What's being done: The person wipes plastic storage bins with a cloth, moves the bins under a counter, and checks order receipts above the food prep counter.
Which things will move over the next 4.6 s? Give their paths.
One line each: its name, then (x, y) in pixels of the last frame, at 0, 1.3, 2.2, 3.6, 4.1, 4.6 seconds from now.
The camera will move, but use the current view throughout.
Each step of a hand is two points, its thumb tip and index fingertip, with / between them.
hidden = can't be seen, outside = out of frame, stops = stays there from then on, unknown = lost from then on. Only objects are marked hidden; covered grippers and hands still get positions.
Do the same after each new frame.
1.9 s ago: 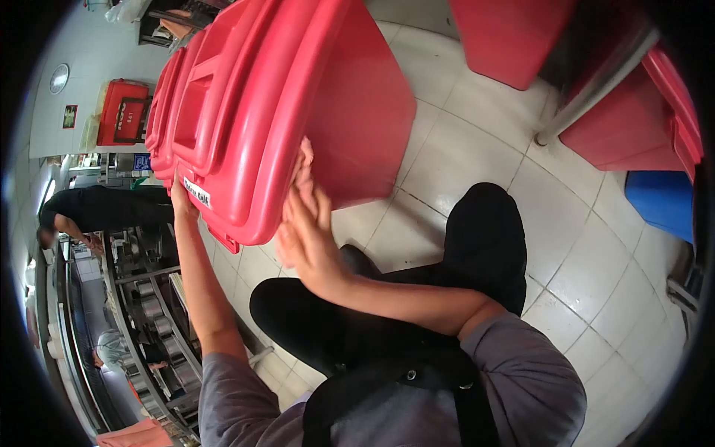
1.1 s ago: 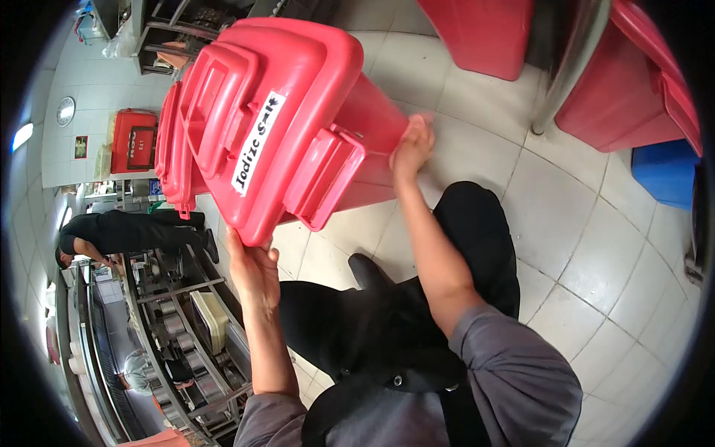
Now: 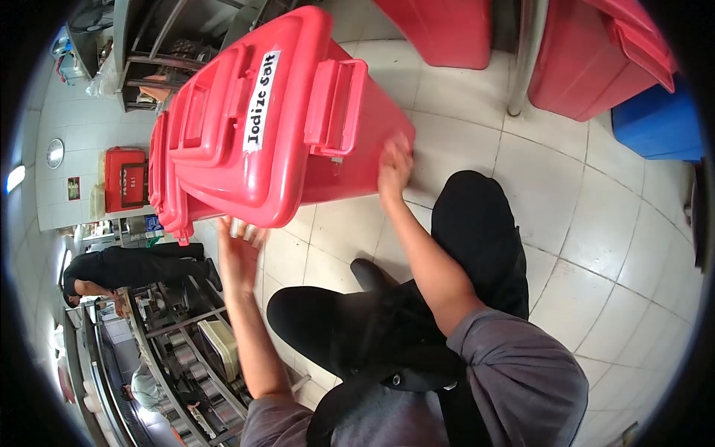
red lidded bin labeled Iodize Salt: (285, 125) (279, 124) (270, 122) (267, 122) (267, 124) (263, 126)
pink wiping cloth: (397, 151) (283, 189) (361, 133) (365, 102) (296, 110) (269, 58)
left hand: (217, 221)/(236, 209) (186, 183)/(197, 173) (194, 184)/(195, 180) (191, 187)/(191, 184) stops
right hand: (386, 155)/(391, 139) (303, 204)/(297, 194) (356, 81)/(362, 85) (351, 69)/(348, 83) (315, 143)/(311, 124) (255, 97)/(251, 82)

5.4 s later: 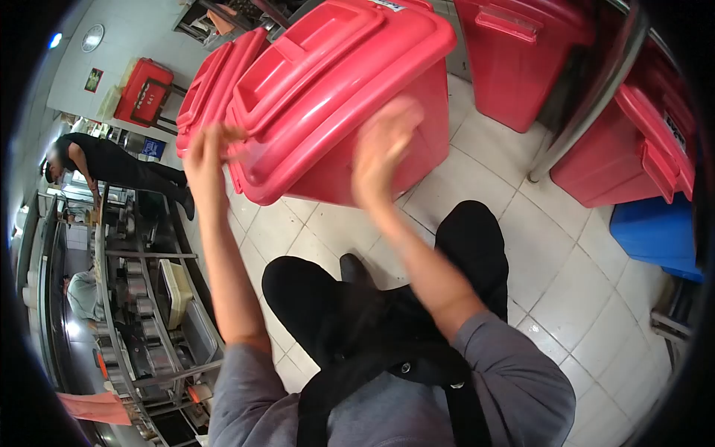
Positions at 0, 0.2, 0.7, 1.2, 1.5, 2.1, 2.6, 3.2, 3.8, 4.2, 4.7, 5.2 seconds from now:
red lidded bin labeled Iodize Salt: (341, 106) (347, 107) (344, 111) (340, 116) (338, 116) (343, 94) (333, 92) (329, 97) (317, 101) (312, 93) (313, 90) (326, 86)
pink wiping cloth: (397, 121) (382, 190) (410, 177) (427, 176) (437, 110) (384, 152) (420, 153) (371, 173) (423, 142) (454, 104) (401, 163) (417, 184)
left hand: (221, 125)/(237, 130) (229, 79)/(233, 79) (225, 91)/(233, 89) (225, 94)/(231, 92) (223, 99)/(240, 92) (236, 95)/(240, 97) (233, 98)/(240, 102) (233, 106)/(241, 112) (245, 119)/(266, 125) (263, 140)/(294, 140) (280, 133)/(315, 136) (277, 129)/(311, 127)
right hand: (366, 146)/(386, 124) (376, 189)/(391, 170) (413, 163)/(417, 153) (445, 152)/(445, 145) (442, 108)/(445, 101) (393, 138)/(400, 122) (421, 143)/(425, 133) (370, 159)/(384, 134) (423, 137)/(430, 122) (415, 122)/(425, 110) (413, 134)/(410, 134) (418, 169)/(410, 171)

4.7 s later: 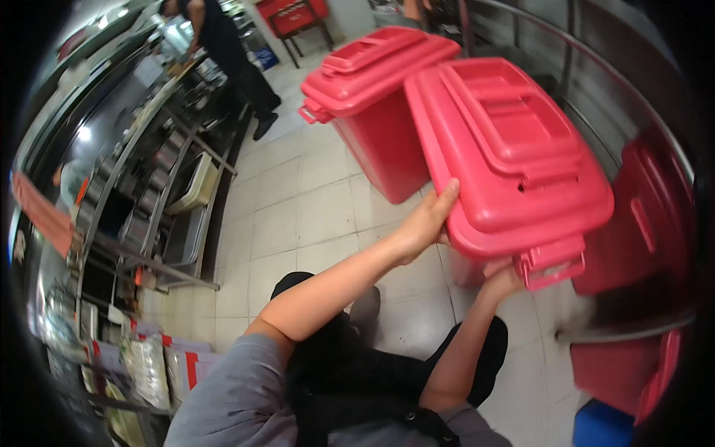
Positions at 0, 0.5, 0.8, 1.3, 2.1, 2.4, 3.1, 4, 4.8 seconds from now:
red lidded bin labeled Iodize Salt: (508, 168) (530, 178) (523, 174) (525, 172) (522, 181) (502, 162) (492, 155) (489, 161) (509, 163)
pink wiping cloth: (498, 267) (480, 279) (598, 268) (451, 205) (598, 158) (517, 95) (538, 99) (515, 104) (605, 191)
left hand: (457, 180)/(471, 201) (460, 176)/(477, 193) (450, 169)/(470, 183) (420, 183)/(447, 185) (476, 217)/(435, 188) (465, 216)/(429, 180) (470, 219)/(431, 177) (466, 218)/(429, 181) (443, 193)/(450, 174)
right hand: (527, 253)/(522, 249) (491, 268)/(483, 265) (581, 264)/(584, 250) (477, 239)/(475, 219) (608, 133)/(605, 125) (521, 87)/(520, 87) (517, 83)/(518, 87) (511, 99)/(522, 108) (591, 164)/(584, 177)

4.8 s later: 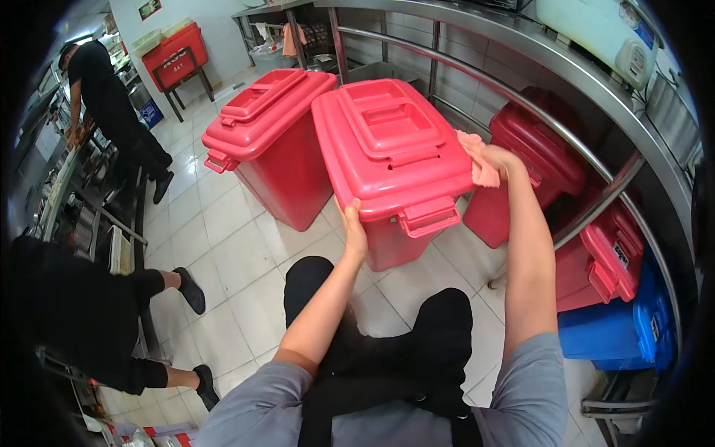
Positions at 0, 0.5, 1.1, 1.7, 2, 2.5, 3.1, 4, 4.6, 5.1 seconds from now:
red lidded bin labeled Iodize Salt: (393, 162) (401, 153) (414, 128) (450, 120) (457, 127) stops
red lidded plastic bin: (274, 140) (274, 140) (274, 140) (274, 140) (274, 140) (283, 142) (291, 201) (273, 210) (251, 217) (268, 200)
pink wiping cloth: (478, 159) (534, 143) (555, 121) (548, 117) (548, 115) (545, 113) (550, 107) (347, 229) (321, 166) (343, 141)
left hand: (349, 199)/(350, 185) (350, 207)/(344, 203) (379, 170)/(378, 170) (438, 125)/(412, 123) (373, 143)/(366, 144) (233, 152)/(245, 151) (270, 250)/(284, 243) (201, 210)/(211, 214) (184, 232)/(188, 233) (203, 204)/(205, 204)
right hand: (460, 144)/(458, 155) (541, 162)/(545, 139) (560, 137)/(563, 118) (550, 128)/(556, 115) (551, 127)/(556, 113) (553, 125)/(557, 118) (553, 115)/(562, 102) (352, 228)/(350, 220) (322, 173)/(323, 163) (346, 151)/(346, 145)

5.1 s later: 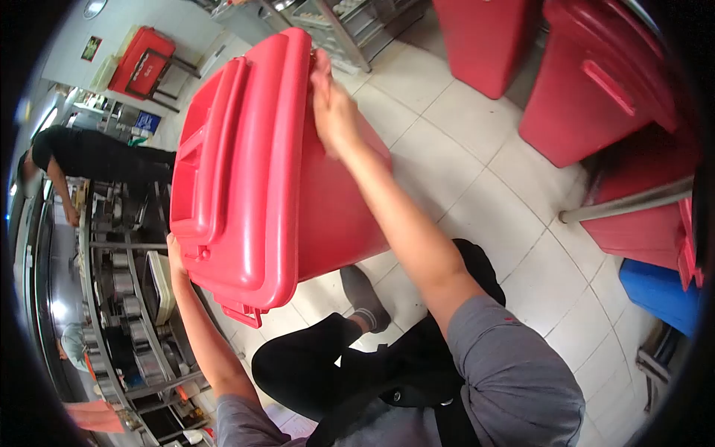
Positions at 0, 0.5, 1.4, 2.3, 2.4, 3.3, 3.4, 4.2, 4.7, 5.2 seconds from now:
red lidded plastic bin: (274, 173) (301, 158) (436, 162) (380, 130) (381, 130) (368, 114) (366, 110) (373, 123) stops
pink wiping cloth: (321, 84) (339, 271) (512, 233) (470, 200) (464, 139) (466, 144) (478, 166) hidden hidden hidden
left hand: (190, 232)/(194, 227) (187, 195)/(204, 192) (277, 144)/(300, 143) (245, 147)/(261, 142) (247, 146)/(261, 140) (229, 145)/(252, 137) (234, 130)/(260, 125) unknown
right hand: (329, 97)/(330, 86) (341, 282)/(335, 246) (546, 260)/(540, 247) (488, 181)/(489, 169) (495, 141)/(489, 130) (457, 110)/(453, 114) (487, 148)/(488, 146) unknown

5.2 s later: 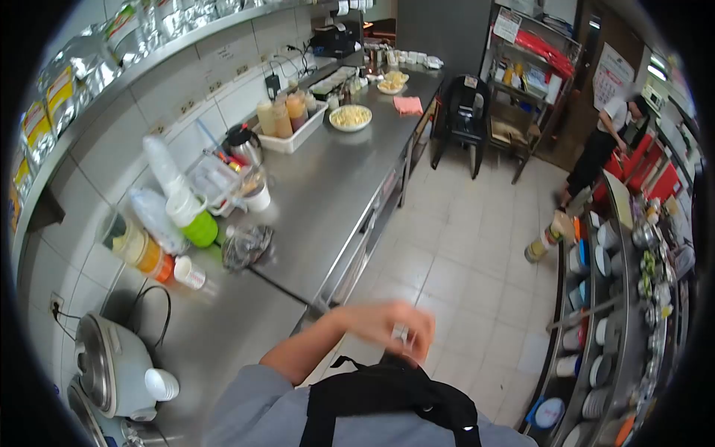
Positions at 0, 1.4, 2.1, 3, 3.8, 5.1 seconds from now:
white paper order receipt: hidden (314, 42) (397, 121) (407, 95) (388, 94) (372, 55)
small wooden stick: hidden hidden hidden hidden (406, 52) (374, 55)
left hand: (415, 357)/(418, 352) (395, 85)/(390, 82) (440, 74)/(433, 70) (426, 56)/(422, 52) (415, 50)/(407, 47) (419, 63)/(413, 61)
right hand: (466, 408)/(465, 411) (343, 26)/(342, 23) (430, 63)/(429, 63) (400, 49)/(400, 50) (408, 47)/(407, 49) (394, 53)/(393, 53)

